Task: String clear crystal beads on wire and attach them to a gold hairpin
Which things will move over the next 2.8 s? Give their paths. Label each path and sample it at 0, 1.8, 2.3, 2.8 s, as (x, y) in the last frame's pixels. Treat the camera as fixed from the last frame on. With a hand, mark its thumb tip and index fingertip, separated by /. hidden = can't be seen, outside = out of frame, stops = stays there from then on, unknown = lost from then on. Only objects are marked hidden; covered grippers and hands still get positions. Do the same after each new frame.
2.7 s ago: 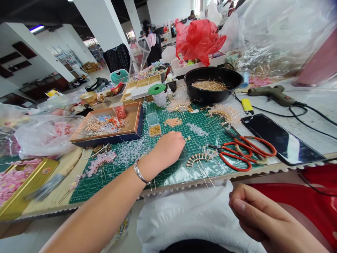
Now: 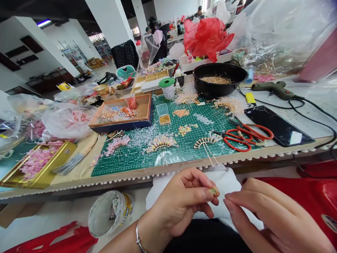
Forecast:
thin beading wire: (222, 198) hidden hidden (226, 170)
left hand: (218, 196)/(208, 189) (197, 116)/(199, 120) (198, 110)/(196, 113) (219, 160)/(212, 159)

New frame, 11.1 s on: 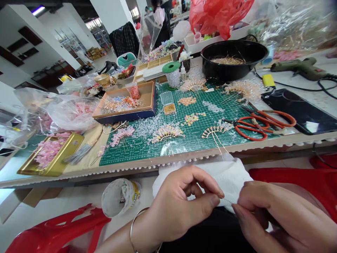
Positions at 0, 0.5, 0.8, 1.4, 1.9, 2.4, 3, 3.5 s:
thin beading wire: (229, 202) (223, 196) (219, 200) (203, 181) (237, 204) (191, 155) (187, 141) (191, 144)
left hand: (224, 200)/(216, 197) (228, 199)/(224, 197) (225, 195)/(212, 200) (159, 174)/(159, 171) (254, 207)/(233, 208) (191, 144)/(182, 155) (186, 140)/(182, 150) (190, 148)/(186, 155)

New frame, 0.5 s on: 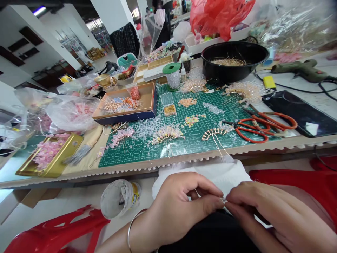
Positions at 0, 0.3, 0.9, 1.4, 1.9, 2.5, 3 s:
thin beading wire: (224, 202) (220, 205) (204, 185) (238, 210) (191, 158) (187, 143) (191, 147)
left hand: (229, 204)/(225, 202) (227, 201)/(213, 205) (159, 177)/(159, 174) (257, 214)/(234, 214) (192, 147)/(182, 158) (186, 144)/(182, 153) (191, 151)/(187, 158)

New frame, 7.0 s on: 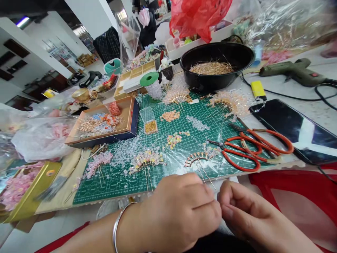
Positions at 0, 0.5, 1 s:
thin beading wire: (220, 204) (225, 207) (230, 210)
left hand: (216, 220)/(216, 221) (194, 122)/(191, 129) (212, 149)/(207, 153)

